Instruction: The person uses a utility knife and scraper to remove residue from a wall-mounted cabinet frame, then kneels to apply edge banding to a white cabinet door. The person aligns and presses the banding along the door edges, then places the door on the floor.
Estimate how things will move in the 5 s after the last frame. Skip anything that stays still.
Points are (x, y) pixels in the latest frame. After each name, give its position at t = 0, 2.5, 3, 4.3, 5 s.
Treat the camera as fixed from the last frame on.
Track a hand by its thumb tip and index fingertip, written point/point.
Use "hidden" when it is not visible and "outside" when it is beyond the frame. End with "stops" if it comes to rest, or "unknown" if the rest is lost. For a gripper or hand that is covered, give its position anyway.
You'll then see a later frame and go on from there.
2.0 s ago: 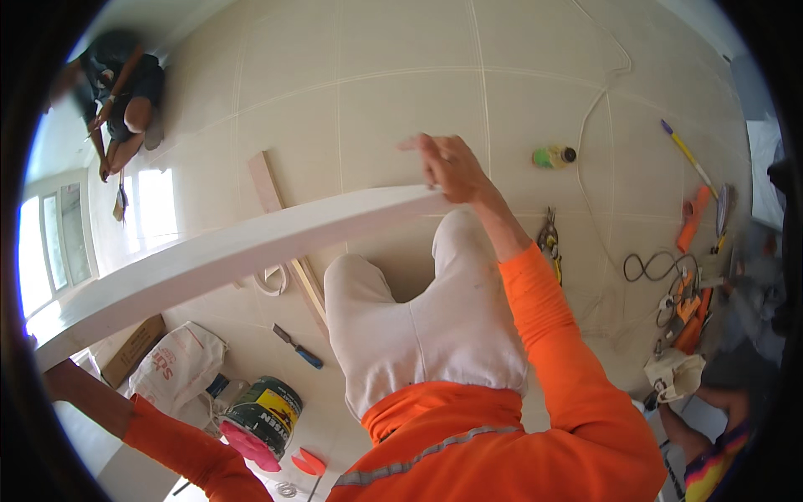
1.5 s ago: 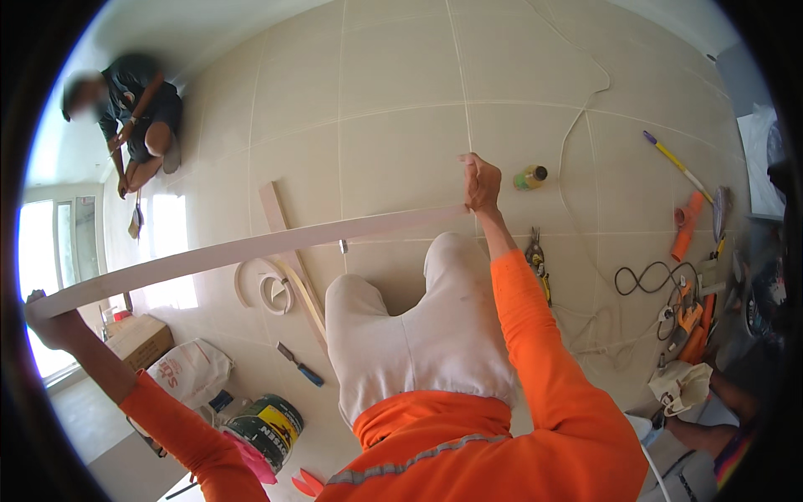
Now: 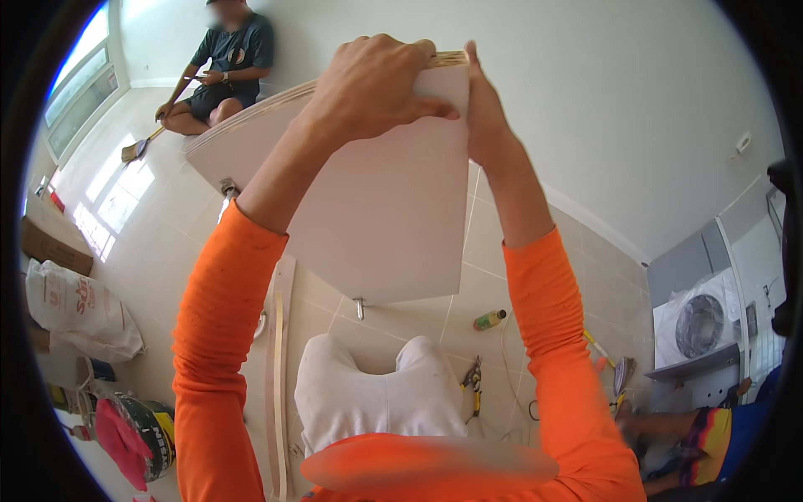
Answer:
white cabinet door with hinges: (370, 195) (339, 200) (356, 193) (467, 216) (435, 280)
left hand: (447, 110)/(421, 62) (306, 42)/(280, 15) (268, 262)/(232, 239) (436, 217)/(425, 201) (408, 265)/(408, 253)
right hand: (477, 47)/(426, 63) (452, 273)/(456, 251) (416, 238)/(423, 228) (455, 259)/(446, 256) (435, 300)/(418, 299)

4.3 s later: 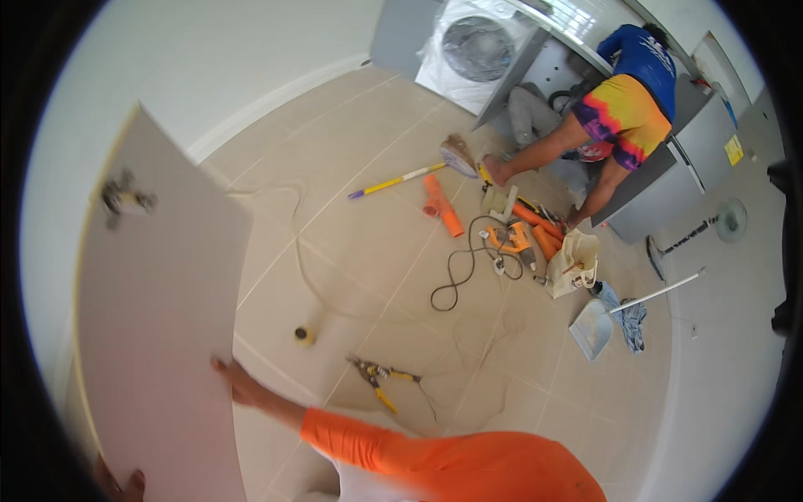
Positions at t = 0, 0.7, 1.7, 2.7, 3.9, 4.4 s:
white cabinet door with hinges: (163, 314) (249, 367) (250, 357) (220, 317) stops
left hand: (147, 464)/(130, 445) (205, 447)/(191, 445) (213, 422)/(197, 416) (352, 415)/(346, 411) (457, 319)/(454, 300) (460, 320)/(455, 302)
right hand: (210, 352)/(209, 345) (261, 361)/(257, 370) (277, 385)/(289, 374) (445, 367)/(446, 363) (620, 133)/(626, 128) (626, 119)/(628, 114)

